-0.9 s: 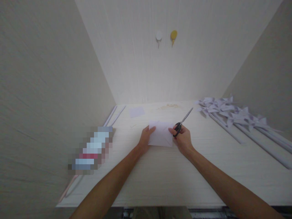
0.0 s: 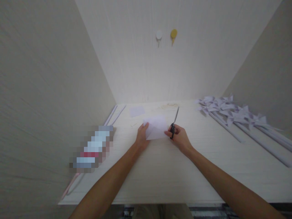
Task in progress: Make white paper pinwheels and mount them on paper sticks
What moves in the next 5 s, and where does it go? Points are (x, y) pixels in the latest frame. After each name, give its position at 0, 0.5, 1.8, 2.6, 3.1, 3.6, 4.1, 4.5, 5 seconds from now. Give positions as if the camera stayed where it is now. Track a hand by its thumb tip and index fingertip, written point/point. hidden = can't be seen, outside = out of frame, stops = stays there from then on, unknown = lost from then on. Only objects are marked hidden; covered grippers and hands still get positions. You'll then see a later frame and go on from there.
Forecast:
white paper square with diagonal slits: (156, 128) (161, 120) (153, 123) (153, 123) (153, 123) (153, 122) (151, 123) (151, 123) (153, 123)
black-handled scissors: (174, 123) (183, 122) (175, 124) stops
left hand: (150, 123)/(151, 122) (159, 127)/(159, 125) (159, 128)/(156, 126) (159, 127)/(155, 126) (159, 127)/(156, 127) (160, 128)/(157, 128) (157, 127)/(154, 126) (158, 127)/(154, 127) (158, 128)/(156, 127)
right hand: (164, 132)/(170, 133) (170, 126)/(174, 128) (163, 132)/(168, 132) (162, 133)/(167, 133) stops

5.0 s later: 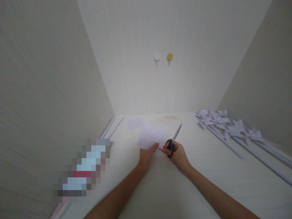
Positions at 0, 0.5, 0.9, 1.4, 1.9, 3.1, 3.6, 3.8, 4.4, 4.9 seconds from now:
white paper square with diagonal slits: (152, 137) (153, 138) (153, 138) (153, 140) (141, 135) (138, 135) (138, 136) (138, 135) (152, 137) (158, 137)
black-handled scissors: (173, 140) (173, 140) (172, 140) (173, 140) (166, 143) (161, 156) (161, 155) (161, 156) (171, 142) (174, 140)
left hand: (158, 143)/(155, 142) (158, 143)/(155, 140) (158, 143)/(155, 139) (159, 144)/(156, 141) (149, 137)/(147, 138) (146, 137)/(142, 134) (146, 137)/(142, 133) (146, 137)/(141, 133) (159, 143)/(155, 139) (152, 139)/(153, 139)
right hand: (161, 150)/(165, 148) (161, 148)/(166, 148) (161, 149)/(166, 148) (160, 149)/(166, 148) (163, 145)/(164, 153) (157, 159)/(168, 169) (158, 159)/(169, 169) (158, 160)/(170, 170) (160, 152)/(164, 151) (162, 149)/(167, 147)

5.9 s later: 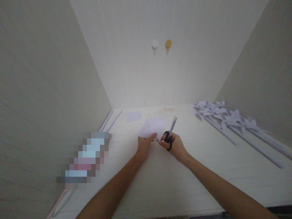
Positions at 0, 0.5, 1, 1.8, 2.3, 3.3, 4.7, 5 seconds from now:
white paper square with diagonal slits: (152, 129) (152, 129) (154, 129) (155, 130) (152, 129) (140, 128) (152, 128) (157, 133)
black-handled scissors: (170, 133) (172, 133) (173, 132) (173, 131) (170, 132) (159, 145) (176, 129) (177, 130)
left hand: (156, 133)/(155, 132) (156, 133)/(155, 132) (159, 134)/(157, 131) (160, 134)/(159, 132) (156, 133)/(156, 133) (145, 128)/(142, 127) (157, 134)/(155, 131) (153, 130)/(153, 130)
right hand: (159, 143)/(163, 140) (158, 142)/(164, 140) (160, 139)/(166, 138) (161, 139)/(166, 139) (159, 139)/(163, 140) (154, 149)/(165, 157) (163, 135)/(166, 137) (164, 135)/(170, 136)

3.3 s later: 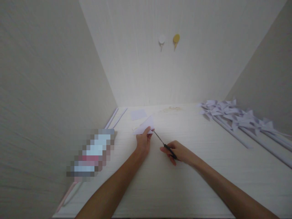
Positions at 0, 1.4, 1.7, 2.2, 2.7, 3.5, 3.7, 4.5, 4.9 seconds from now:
white paper square with diagonal slits: (145, 127) (157, 127) (162, 132) (166, 129) (163, 134) (157, 129) stops
black-handled scissors: (164, 145) (182, 129) (183, 129) (193, 127) (187, 128) (175, 135) (176, 134) stops
left hand: (150, 127)/(147, 126) (162, 133)/(160, 130) (158, 129)/(158, 129) (167, 139)/(167, 141) (165, 137)/(166, 132) (161, 132)/(158, 130) (162, 132)/(159, 131) (162, 132)/(158, 128) (163, 133)/(161, 131)
right hand: (159, 148)/(170, 157) (168, 134)/(172, 137) (169, 135)/(176, 136) (178, 129)/(183, 129) (173, 132)/(178, 131) (163, 144)/(168, 142) (163, 143)/(169, 141) (164, 139)/(170, 139) (164, 140)/(171, 140)

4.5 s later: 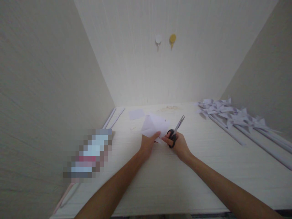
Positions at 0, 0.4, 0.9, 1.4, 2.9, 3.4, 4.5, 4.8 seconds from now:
white paper square with diagonal slits: (156, 127) (156, 128) (145, 124) (140, 123) stops
black-handled scissors: (175, 131) (175, 131) (172, 131) (162, 145) stops
left hand: (160, 131)/(156, 127) (161, 132)/(159, 130) (152, 128)/(148, 126) (146, 125)/(143, 123) stops
right hand: (161, 138)/(167, 138) (162, 139)/(168, 138) (161, 137)/(164, 139) (159, 150)/(172, 161) (158, 147)/(171, 157) stops

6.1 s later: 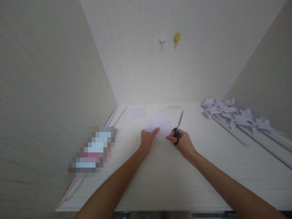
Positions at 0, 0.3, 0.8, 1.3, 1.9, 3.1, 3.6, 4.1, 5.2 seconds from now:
white paper square with diagonal slits: (159, 125) (161, 126) (156, 125) (157, 125) (159, 125) (160, 128) (151, 123) (140, 121) (142, 123)
black-handled scissors: (177, 128) (187, 125) (189, 125) (175, 130) (176, 130) (178, 128) (172, 129) (162, 142) (162, 140)
left hand: (159, 128)/(158, 128) (161, 130)/(161, 131) (159, 128)/(155, 124) (160, 128)/(155, 125) (162, 129)/(157, 126) (166, 132)/(163, 129) (157, 126)/(156, 127) (145, 122)/(144, 122) (149, 124)/(146, 122)
right hand: (166, 135)/(172, 136) (173, 130)/(179, 130) (175, 127)/(179, 130) (164, 140)/(168, 138) (164, 138)/(169, 138) (165, 136)/(172, 136) (165, 135)/(166, 141) (159, 147)/(166, 153) (159, 144)/(165, 151)

